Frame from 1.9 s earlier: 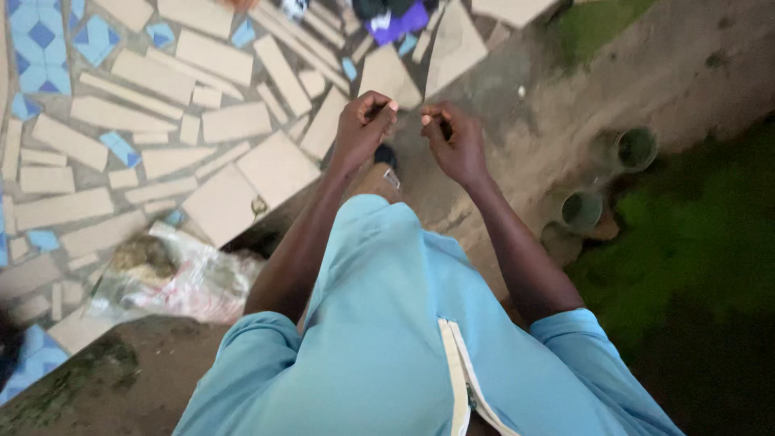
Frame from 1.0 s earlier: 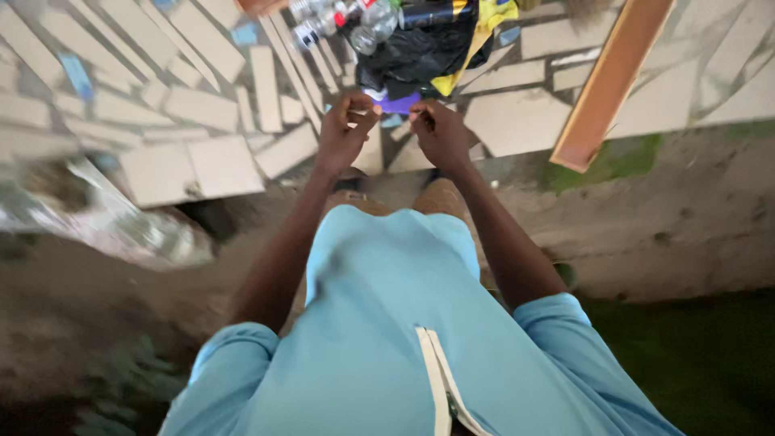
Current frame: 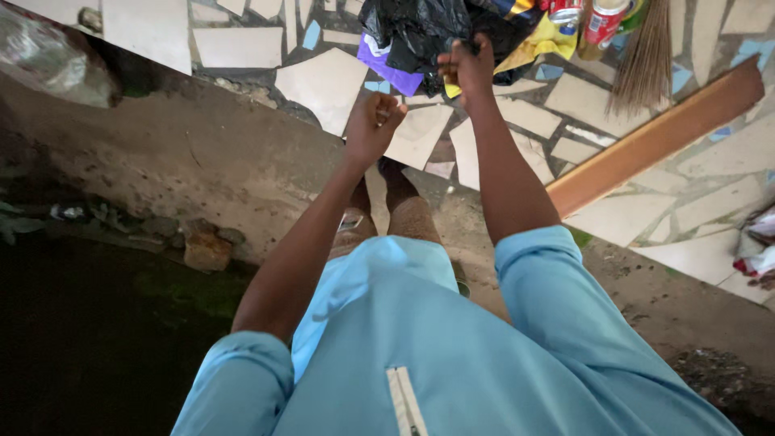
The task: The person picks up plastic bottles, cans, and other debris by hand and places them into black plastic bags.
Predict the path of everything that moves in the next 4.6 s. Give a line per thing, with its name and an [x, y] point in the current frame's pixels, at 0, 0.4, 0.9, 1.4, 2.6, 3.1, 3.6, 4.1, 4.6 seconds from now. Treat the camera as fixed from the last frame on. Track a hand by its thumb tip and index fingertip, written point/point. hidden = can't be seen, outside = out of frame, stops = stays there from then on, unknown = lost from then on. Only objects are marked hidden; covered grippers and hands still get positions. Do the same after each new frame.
black plastic bag: [432, 31] [423, 26] [416, 51] [392, 70] [302, 208] [392, 264] [363, 289] [326, 283] [319, 311]
left hand: [405, 107]/[394, 106] [388, 108]/[381, 109] [407, 107]/[371, 65] [381, 133]/[384, 96] [102, 214]/[196, 196] [132, 290]/[207, 265] [159, 310]/[188, 294] [207, 303]/[226, 288] [191, 265]/[213, 259]
right hand: [456, 45]/[473, 35] [444, 39]/[446, 37] [456, 42]/[450, 47] [427, 127]/[448, 97] [494, 347]/[429, 239] outside/[631, 283] [534, 211]/[535, 230] [402, 291]/[390, 238] [379, 340]/[360, 287]

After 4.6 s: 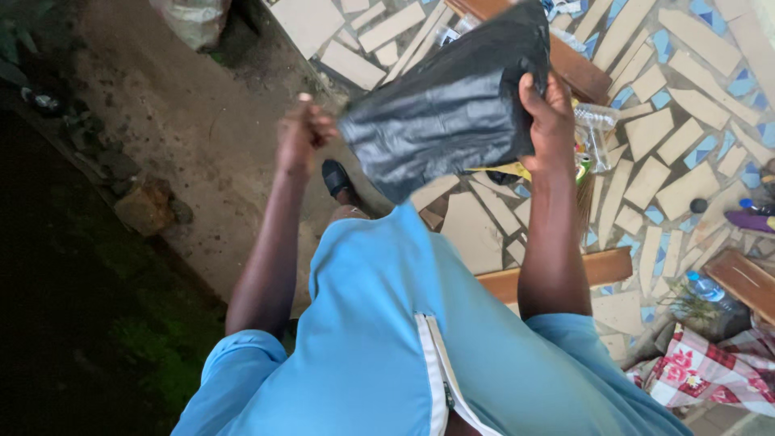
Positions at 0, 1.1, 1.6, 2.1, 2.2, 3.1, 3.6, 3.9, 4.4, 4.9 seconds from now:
black plastic bag: [451, 107] [526, 172] [504, 166] [445, 151] [445, 150] [426, 155] [412, 157] [412, 172] [431, 197] [425, 191]
left hand: [305, 103]/[317, 113] [491, 164]/[489, 149] [506, 183]/[513, 119] [386, 125]/[393, 111] [394, 135]/[395, 115] [432, 138]/[428, 133] [395, 133]/[396, 123] [392, 155]/[375, 98] [444, 141]/[432, 134] [335, 125]/[340, 134]
right hand: [523, 80]/[516, 66] [600, 181]/[621, 149] [539, 141]/[542, 135] [507, 144]/[521, 135] [498, 141]/[512, 133] [447, 149]/[445, 128] [445, 140]/[445, 120] [457, 151]/[462, 123] [445, 166]/[468, 126] [477, 155]/[475, 150]

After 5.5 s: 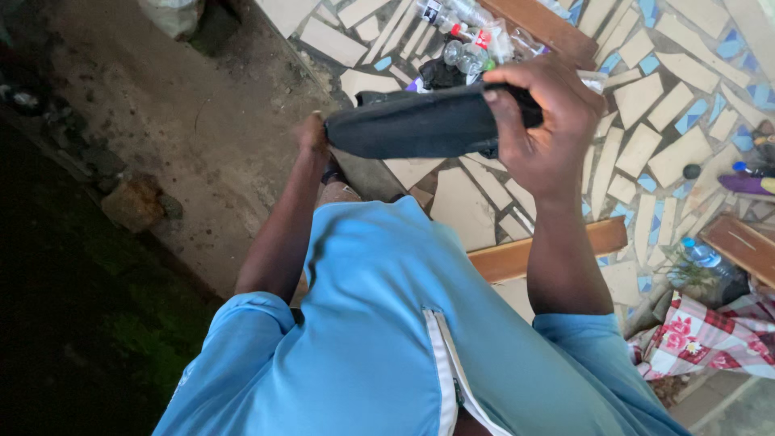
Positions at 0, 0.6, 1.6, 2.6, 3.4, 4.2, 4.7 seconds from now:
black plastic bag: [424, 124] [425, 106] [407, 79] [420, 60] [414, 33] [420, 84] [414, 91]
left hand: [318, 106]/[321, 114] [411, 85]/[401, 87] [362, 56]/[384, 56] [412, 96]/[377, 38] [416, 109]/[410, 71] [392, 79]/[399, 72] [374, 76]/[384, 68]
right hand: [488, 86]/[493, 78] [450, 83]/[487, 11] [440, 112]/[438, 73] [410, 128]/[382, 99] [413, 117]/[405, 81] [461, 87]/[464, 69] [462, 86]/[464, 76]

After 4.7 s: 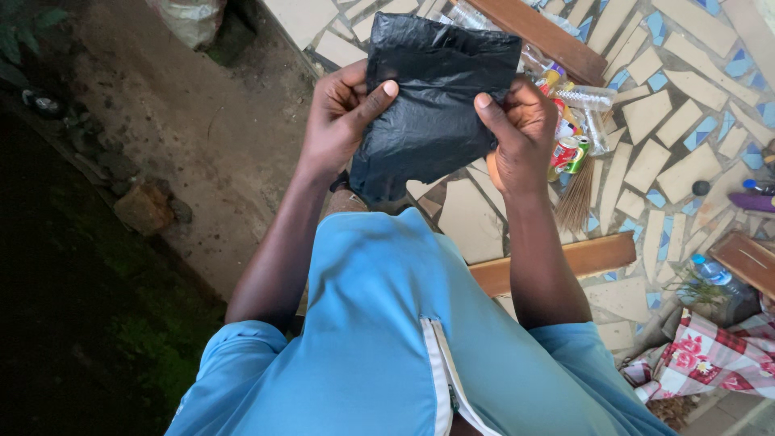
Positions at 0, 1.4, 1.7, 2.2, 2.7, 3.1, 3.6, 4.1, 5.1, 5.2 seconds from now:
black plastic bag: [432, 103] [428, 86] [432, 97] [430, 106] [432, 122] [431, 135] [427, 131] [416, 125] [431, 124] [429, 121]
left hand: [394, 88]/[404, 81] [386, 93]/[363, 35] [405, 113]/[409, 86] [402, 90]/[410, 82] [406, 103]/[411, 85] [398, 106]/[405, 90] [375, 103]/[390, 76] [395, 113]/[383, 103] [380, 81]/[392, 100] [378, 80]/[391, 98]
right hand: [479, 99]/[482, 90] [467, 117]/[497, 65] [470, 114]/[493, 75] [455, 127]/[468, 73] [473, 110]/[472, 78] [474, 112]/[480, 96] [478, 126]/[474, 125] [457, 116]/[456, 93] [500, 89]/[504, 125] [498, 86]/[500, 119]

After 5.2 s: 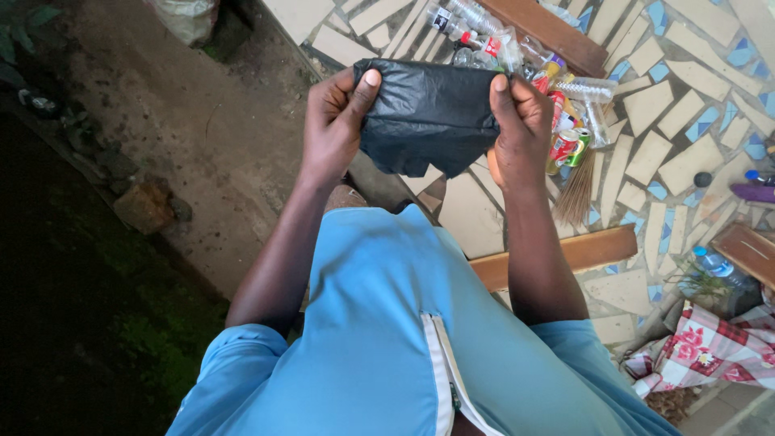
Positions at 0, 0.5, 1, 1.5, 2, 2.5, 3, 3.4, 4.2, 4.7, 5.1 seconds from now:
black plastic bag: [427, 115] [434, 111] [432, 131] [434, 118] [429, 111] [432, 117] [433, 127] [437, 138] [440, 115] [434, 116] [429, 127]
left hand: [374, 74]/[389, 92] [404, 113]/[403, 96] [365, 127]/[395, 101] [382, 109]/[397, 99] [385, 101]/[370, 57] [395, 96]/[397, 82] [399, 112]/[396, 90] [376, 110]/[396, 94] [412, 106]/[407, 93] [411, 110]/[408, 94] [395, 107]/[392, 84]
right hand: [497, 79]/[500, 113] [469, 102]/[469, 76] [471, 123]/[483, 108] [533, 101]/[496, 89] [477, 100]/[491, 72] [464, 109]/[466, 86] [479, 106]/[483, 85] [494, 117]/[498, 107] [484, 97]/[504, 61] [467, 102]/[473, 78] [470, 113]/[477, 94]

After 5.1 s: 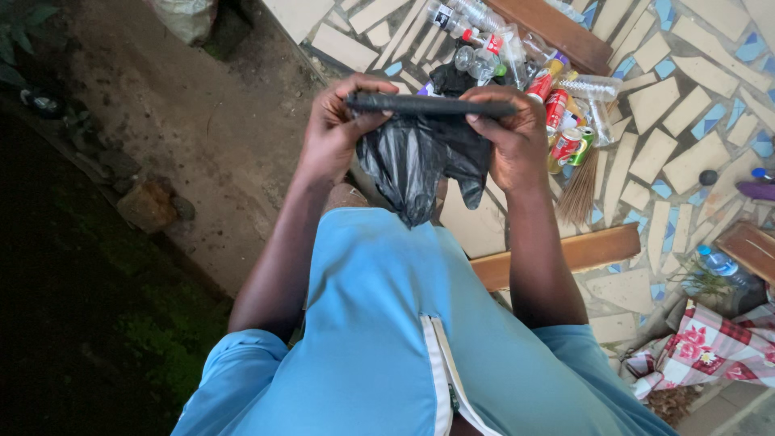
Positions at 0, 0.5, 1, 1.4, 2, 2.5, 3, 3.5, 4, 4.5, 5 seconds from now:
black plastic bag: [426, 136] [426, 127] [431, 109] [435, 105] [434, 120] [422, 113] [418, 112] [421, 113] [438, 99] [451, 104] [453, 96]
left hand: [392, 116]/[389, 93] [370, 102]/[376, 74] [397, 111]/[395, 90] [402, 117]/[402, 96] [387, 140]/[390, 88] [387, 124]/[383, 97] [381, 98]/[384, 92] [375, 98]/[372, 87] [384, 106]/[389, 79] [419, 144]/[416, 137] [431, 136]/[433, 125]
right hand: [468, 121]/[475, 102] [478, 125]/[472, 120] [469, 117]/[472, 99] [471, 115]/[479, 96] [479, 128]/[473, 120] [463, 121]/[478, 79] [469, 109]/[463, 102] [473, 109]/[476, 93] [503, 106]/[490, 93] [489, 96]/[491, 88] [454, 125]/[455, 109]

